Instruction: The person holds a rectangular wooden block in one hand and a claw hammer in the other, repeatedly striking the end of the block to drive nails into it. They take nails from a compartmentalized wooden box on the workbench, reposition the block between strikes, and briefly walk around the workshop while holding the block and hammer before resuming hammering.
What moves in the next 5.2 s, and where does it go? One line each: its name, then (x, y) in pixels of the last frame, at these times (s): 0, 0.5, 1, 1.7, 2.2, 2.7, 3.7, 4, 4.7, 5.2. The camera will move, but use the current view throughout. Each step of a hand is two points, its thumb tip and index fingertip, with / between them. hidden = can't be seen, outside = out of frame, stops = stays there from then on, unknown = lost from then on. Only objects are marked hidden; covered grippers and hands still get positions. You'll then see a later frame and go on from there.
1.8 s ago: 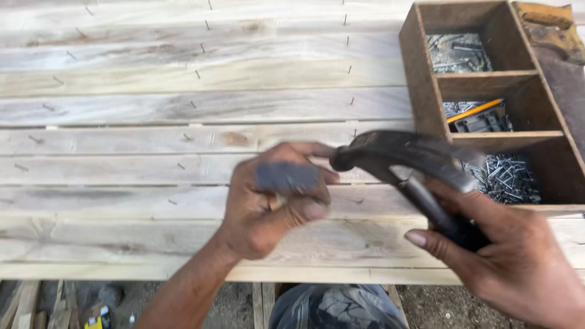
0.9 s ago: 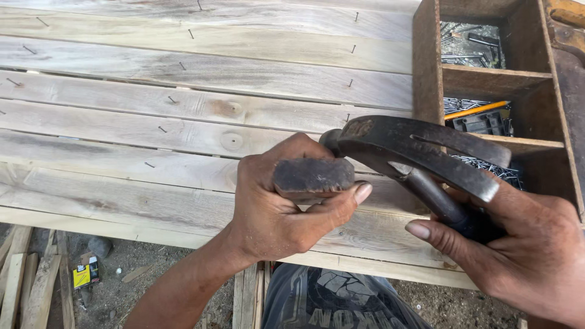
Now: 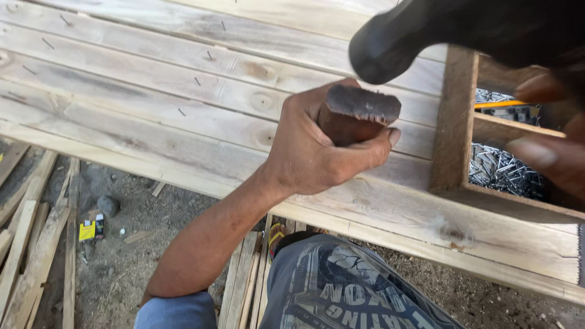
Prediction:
dark wooden block: (356, 117) (362, 124) (380, 115) (353, 135) (375, 120) (308, 123) (346, 131) (343, 130) (330, 135) (331, 147)
claw hammer: (512, 37) (471, 70) (477, 54) (456, 152) (449, 130) (430, 156) (552, 195) (416, 187) (382, 209) (401, 183)
left hand: (383, 146)/(377, 133) (398, 150)/(387, 143) (401, 148)/(390, 136) (389, 151)/(372, 151) (401, 145)/(392, 120) (354, 141)/(346, 132) (381, 148)/(370, 136) (380, 149)/(370, 139) (367, 166)/(365, 153) (363, 172)/(362, 163)
right hand: (491, 142)/(502, 92) (470, 148)/(486, 110) (476, 145)/(488, 113) (455, 220)/(467, 192) (434, 193)/(459, 170) (428, 209)/(444, 165) (494, 229)/(514, 219) (424, 232)/(433, 210) (398, 237)/(407, 205) (395, 222)/(407, 200)

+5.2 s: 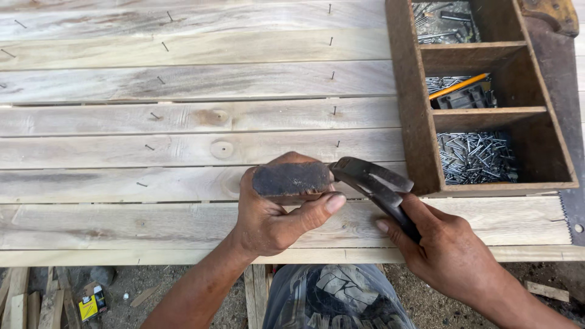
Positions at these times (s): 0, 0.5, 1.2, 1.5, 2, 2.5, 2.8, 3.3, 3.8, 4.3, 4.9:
dark wooden block: (292, 184) (248, 177) (319, 128) (291, 132) (288, 152) (291, 174) (297, 168) (293, 160) (406, 188) outside outside
claw hammer: (377, 187) (388, 170) (392, 154) (413, 138) (403, 145) (492, 107) (372, 146) (375, 158) (495, 235) outside outside
left hand: (331, 201)/(328, 192) (309, 191)/(308, 183) (341, 146)/(341, 135) (325, 145)/(322, 144) (329, 154)/(317, 145) (333, 166)/(320, 151) (331, 168)/(321, 149) (330, 164)/(320, 152) (453, 217)/(447, 203) outside outside
right hand: (381, 229)/(388, 202) (393, 224)/(401, 199) (384, 197)/(396, 169) (399, 186)/(418, 169) (401, 197)/(422, 153) (450, 183)/(485, 165) (397, 196)/(401, 166) (388, 208)/(400, 179) (471, 268)/(500, 238) outside outside

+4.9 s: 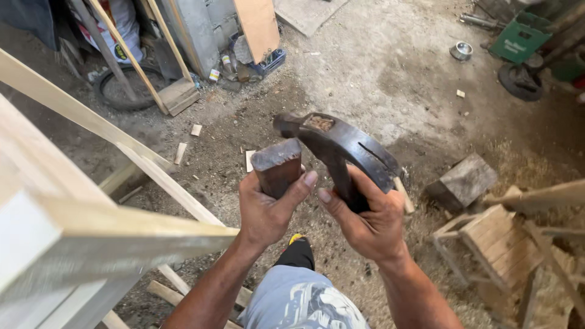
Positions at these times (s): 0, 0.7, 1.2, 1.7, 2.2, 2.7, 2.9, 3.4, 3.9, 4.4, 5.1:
dark wooden block: (278, 169) outside outside outside outside outside outside outside outside outside outside
claw hammer: (340, 155) outside outside outside outside outside outside outside outside outside hidden
left hand: (308, 176)/(301, 178) outside outside outside outside outside outside outside outside outside outside
right hand: (323, 193)/(331, 168) outside outside outside outside outside outside outside outside outside outside

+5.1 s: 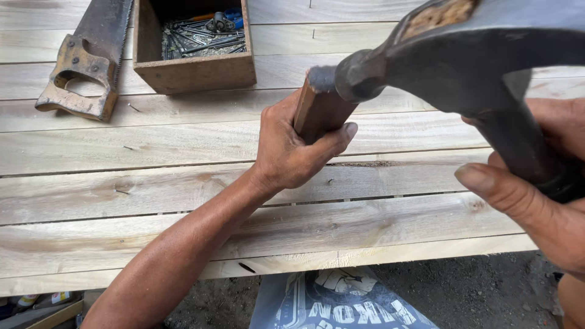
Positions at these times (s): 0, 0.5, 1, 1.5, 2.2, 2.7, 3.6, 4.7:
dark wooden block: (323, 108) (311, 97) (321, 108) (311, 103) (291, 107) (264, 112) (255, 56) (296, 54)
claw hammer: (480, 82) (433, 182) (472, 194) (477, 170) (366, 199) (372, 188) (395, 141) (389, 133)
left hand: (351, 131)/(339, 120) (341, 128)/(324, 127) (347, 134)/(337, 112) (340, 131)/(321, 132) (330, 132)/(320, 131) (312, 137)/(307, 132) (309, 83)/(303, 93) (329, 80)/(312, 86)
right hand: (448, 168)/(465, 130) (423, 226)/(432, 200) (435, 216)/(446, 193) (443, 202)/(448, 191) (378, 229)/(385, 216) (375, 222)/(391, 215) (391, 189)/(409, 170) (389, 176)/(399, 163)

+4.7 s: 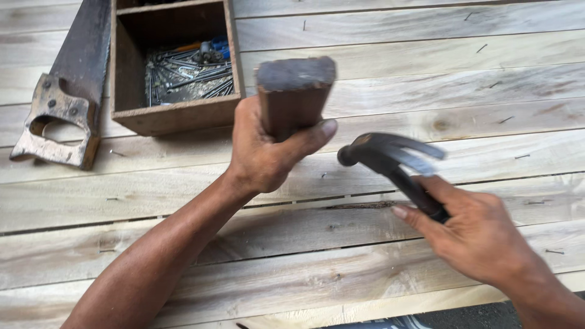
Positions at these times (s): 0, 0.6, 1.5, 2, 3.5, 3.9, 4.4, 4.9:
dark wooden block: (292, 101) (288, 98) (309, 79) (291, 76) (296, 89) (275, 116) (231, 122) (235, 137)
claw hammer: (395, 164) (384, 179) (386, 192) (389, 182) (374, 178) (370, 152) (377, 159) (361, 182)
left hand: (330, 129)/(311, 133) (328, 129)/(309, 132) (339, 118)/(322, 134) (328, 106)/(313, 124) (330, 122)/(314, 134) (319, 142)/(305, 146) (287, 143)/(282, 121) (300, 142)/(285, 130)
right hand: (397, 214)/(407, 195) (394, 217)/(412, 205) (401, 232)/(400, 194) (402, 222)/(405, 186) (386, 209)/(392, 187) (393, 199)/(400, 169) (406, 192)/(410, 159) (390, 207)/(385, 174)

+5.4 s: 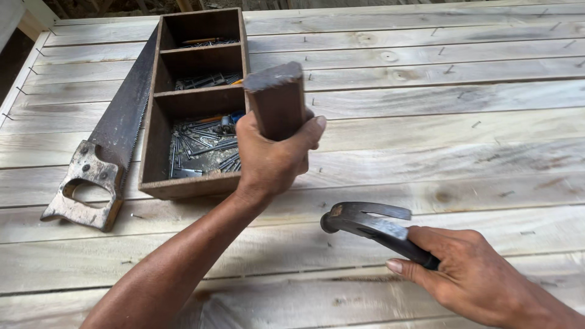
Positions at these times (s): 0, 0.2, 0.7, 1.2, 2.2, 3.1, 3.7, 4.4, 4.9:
dark wooden block: (277, 103) (284, 92) (292, 127) (290, 163) (310, 192) (311, 194) (291, 195) (296, 193) (288, 197)
claw hammer: (377, 228) (371, 197) (388, 187) (394, 202) (479, 152) (465, 159) (374, 207) (493, 171) (403, 201)
left hand: (322, 119)/(315, 125) (322, 112)/(314, 119) (334, 146)/(322, 148) (330, 185)/(321, 186) (342, 211)/(336, 187) (341, 211)/(334, 198) (333, 210)/(328, 206) (334, 206)/(325, 210) (333, 213)/(321, 207)
right hand: (399, 270)/(420, 270) (383, 239)/(395, 229) (392, 234)/(399, 212) (403, 252)/(414, 222) (468, 232)/(487, 227) (453, 234)/(463, 215) (396, 251)/(407, 241) (421, 237)/(424, 212) (388, 234)/(383, 204)

